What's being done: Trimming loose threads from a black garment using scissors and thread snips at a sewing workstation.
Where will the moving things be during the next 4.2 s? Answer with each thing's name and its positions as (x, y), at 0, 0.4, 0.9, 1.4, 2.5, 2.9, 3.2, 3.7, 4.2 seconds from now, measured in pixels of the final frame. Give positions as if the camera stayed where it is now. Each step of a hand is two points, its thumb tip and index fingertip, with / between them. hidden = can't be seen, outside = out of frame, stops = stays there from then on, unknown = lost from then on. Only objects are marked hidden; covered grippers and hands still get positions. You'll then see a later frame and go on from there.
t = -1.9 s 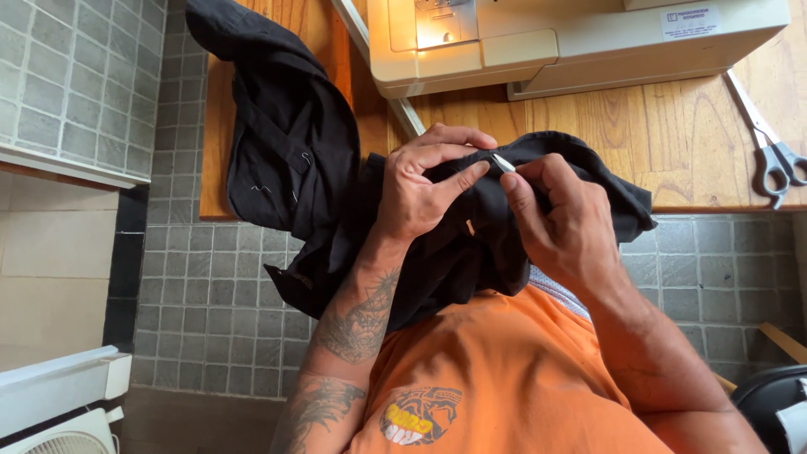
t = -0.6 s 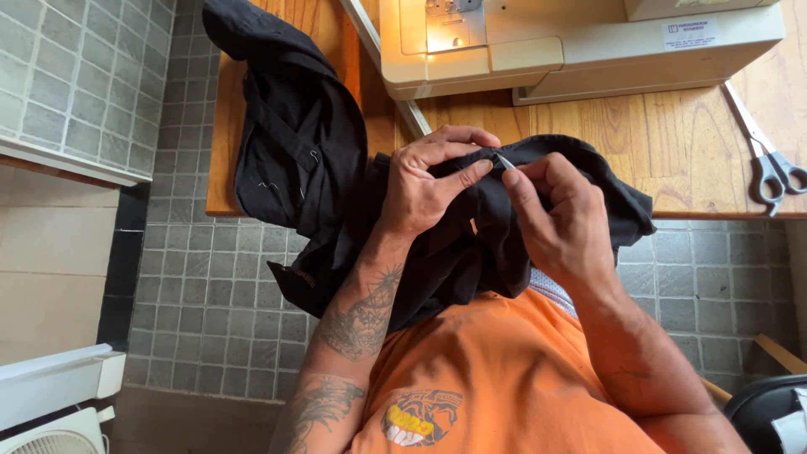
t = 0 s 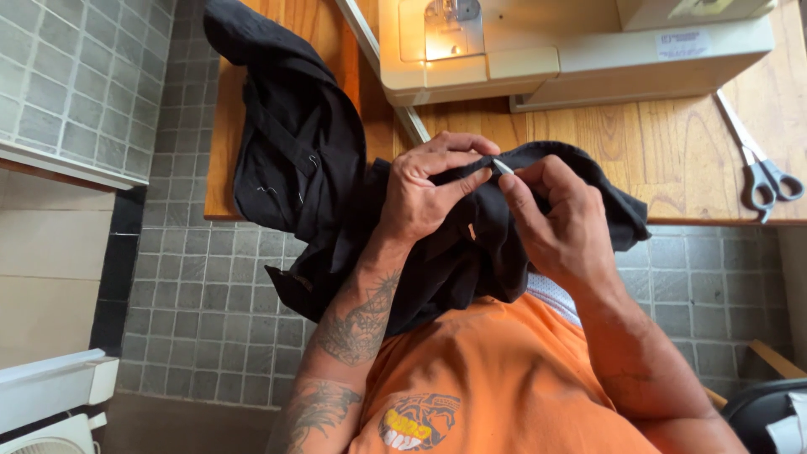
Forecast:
blue-handled thread snips: (507, 172) (506, 172) (511, 175) (505, 171) (533, 165) (511, 167) (570, 133) (507, 188) (512, 178)
left hand: (496, 170)/(496, 158) (496, 171)/(496, 158) (493, 168)/(492, 157) (495, 170)/(496, 156) (497, 167)/(497, 158) (505, 175)/(503, 169) (488, 173)/(491, 167) (481, 162)/(484, 164) (491, 165)/(492, 160)
right hand: (508, 178)/(513, 183) (506, 179)/(511, 184) (513, 180)/(515, 186) (506, 181)/(512, 182) (506, 162)/(511, 137) (508, 175)/(507, 160) (533, 146)/(534, 132) (505, 199)/(515, 194) (505, 186)/(518, 187)

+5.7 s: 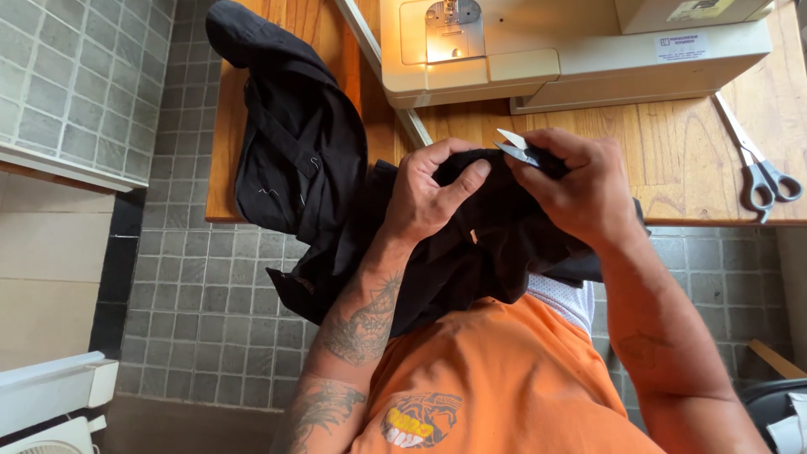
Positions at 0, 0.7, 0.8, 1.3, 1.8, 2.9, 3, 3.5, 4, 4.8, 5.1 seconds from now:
black garment: (364, 222) (366, 221) (368, 222) (359, 222) (362, 219) (376, 212) (380, 211) (380, 212) (375, 215) stops
blue-handled thread snips: (530, 155) (532, 146) (538, 145) (532, 155) (563, 183) (547, 219) (540, 219) (530, 222) (542, 228) (532, 213) (532, 213)
left hand: (489, 163)/(484, 163) (491, 169)/(494, 165) (492, 169)/(496, 162) (483, 179)/(491, 169) (488, 176)/(500, 180) (496, 197)/(498, 193) (497, 196)/(500, 195) (500, 198)/(501, 197) (499, 198)/(502, 198) (499, 192)/(502, 185) (499, 190)/(503, 184)
right hand: (511, 165)/(517, 145) (505, 166)/(518, 170) (507, 167)/(523, 173) (497, 166)/(505, 168) (516, 179)/(526, 161) (543, 230)/(557, 207) (534, 237)/(554, 215) (531, 238)/(552, 225) (542, 237)/(555, 229) (532, 229)/(547, 221) (534, 224)/(546, 219)

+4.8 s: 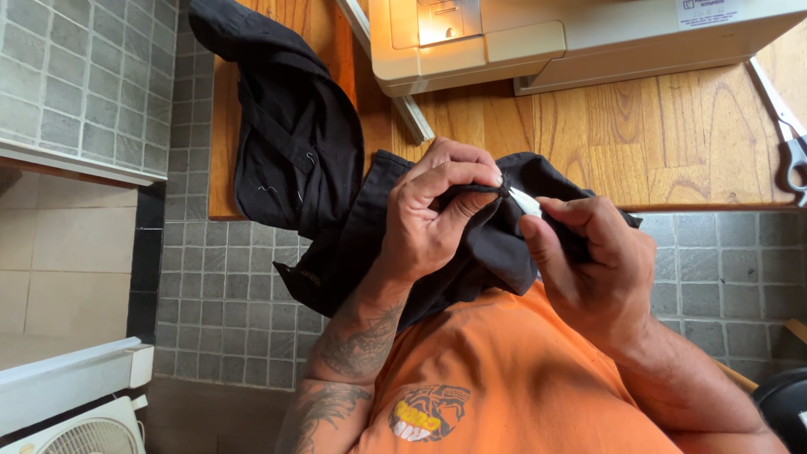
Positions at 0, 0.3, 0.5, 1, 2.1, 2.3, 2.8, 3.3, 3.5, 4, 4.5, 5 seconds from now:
black garment: (363, 222) (364, 223) (365, 224) (364, 226) (367, 226) (367, 226) (367, 226) (368, 225) (367, 226) (363, 229) (362, 234) (354, 237)
blue-handled thread snips: (533, 208) (534, 207) (534, 206) (532, 201) (535, 196) (534, 194) (532, 194) (528, 193) (528, 192) (525, 188) (527, 190) (566, 188)
right hand: (533, 225)/(550, 216) (536, 220)/(550, 213) (536, 218)/(550, 215) (533, 214)/(548, 216) (533, 214)/(554, 214) (532, 209)/(552, 213) (532, 211)/(547, 206) (525, 208)/(545, 207) (526, 206)/(545, 208) (526, 201)/(541, 194) (523, 204)/(540, 196) (512, 195)/(516, 179)

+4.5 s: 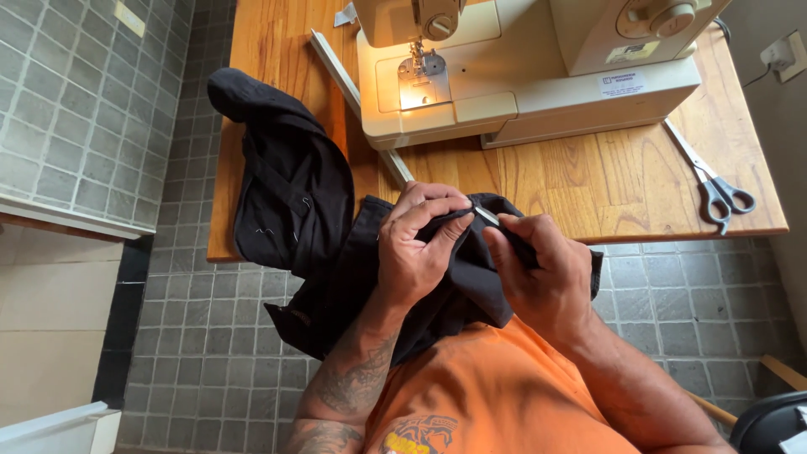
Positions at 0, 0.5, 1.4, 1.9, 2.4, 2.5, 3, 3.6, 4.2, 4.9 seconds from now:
blue-handled thread snips: (497, 223) (527, 220) (493, 257) (522, 216) (511, 218) (504, 229) (495, 224) (518, 216) (512, 239) (539, 214)
left hand: (472, 212)/(469, 206) (457, 220)/(464, 222) (477, 237)/(471, 229) (479, 237)/(474, 229) (478, 219)/(469, 211) (478, 217)/(470, 210) (476, 216)/(470, 209) (473, 221)/(468, 214) (483, 238)/(476, 232) (472, 227)/(476, 226)
right hand: (494, 235)/(508, 228) (483, 226)/(486, 213) (493, 230)/(486, 226) (488, 220)/(490, 223) (516, 231)/(506, 208) (503, 241)/(505, 218) (492, 236)/(497, 221) (517, 225)/(501, 218) (493, 232)/(498, 222) (534, 223)/(513, 215)

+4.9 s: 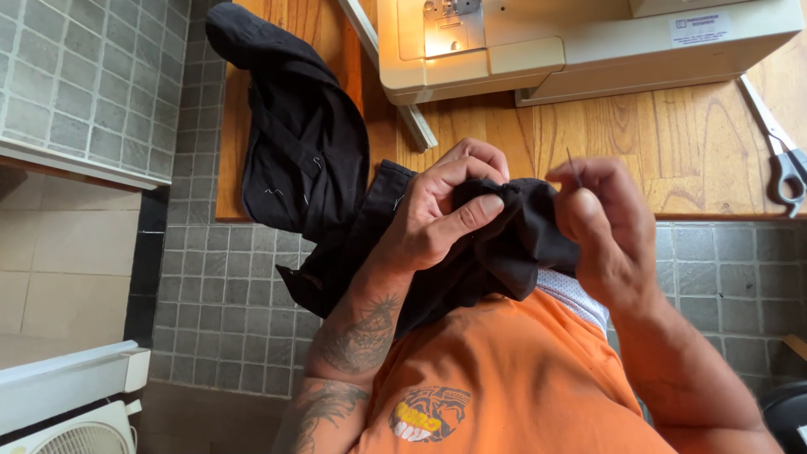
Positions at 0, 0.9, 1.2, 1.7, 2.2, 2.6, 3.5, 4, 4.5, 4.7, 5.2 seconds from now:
blue-handled thread snips: (579, 185) (591, 206) (582, 201) (568, 239) (569, 195) (561, 200) (529, 221) (532, 219) (535, 210) (540, 212) (549, 224)
left hand: (501, 199)/(505, 197) (504, 219)/(503, 206) (503, 214)/(510, 210) (506, 209)/(503, 207) (516, 213)/(510, 204) (517, 214)/(516, 209) (496, 198)/(500, 185) (502, 203)/(501, 188) (509, 207)/(506, 192) (512, 210)/(510, 195) (489, 204)/(489, 199)
right hand: (572, 196)/(547, 184) (515, 211)/(536, 197) (528, 194)/(532, 196) (547, 219)/(528, 203) (536, 200)/(532, 204) (526, 199)/(522, 201) (553, 213)/(510, 254) (557, 210)/(519, 250) (555, 198)/(534, 252) (564, 200)/(549, 256) (559, 235)/(547, 201)

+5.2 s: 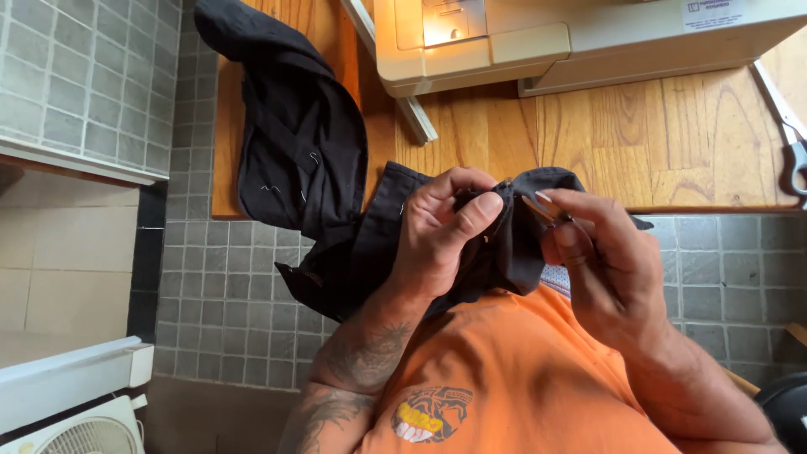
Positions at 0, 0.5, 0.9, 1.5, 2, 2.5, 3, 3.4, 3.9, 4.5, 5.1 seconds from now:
black garment: (367, 226) (365, 226) (364, 235) stops
blue-handled thread snips: (556, 219) (564, 232) (562, 236) (563, 219) (565, 219) (557, 217) (562, 221) (559, 215) (558, 214) (563, 207) (547, 214)
left hand: (493, 200)/(493, 194) (493, 199)/(493, 215) (496, 217)/(503, 226) (505, 212)/(513, 211) (515, 212)/(519, 215) (519, 214)/(520, 221) (516, 214)/(515, 225) (516, 210)/(513, 195) (514, 210)/(509, 210) (514, 213)/(512, 216) (518, 221)/(515, 220)
right hand: (567, 231)/(554, 195) (553, 237)/(568, 210) (550, 235)/(573, 208) (548, 224)/(568, 195) (550, 223)/(567, 196) (549, 214)/(559, 199) (550, 217)/(569, 195) (547, 212)/(564, 190) (546, 214)/(559, 190) (557, 205)/(564, 187) (545, 218)/(547, 196)

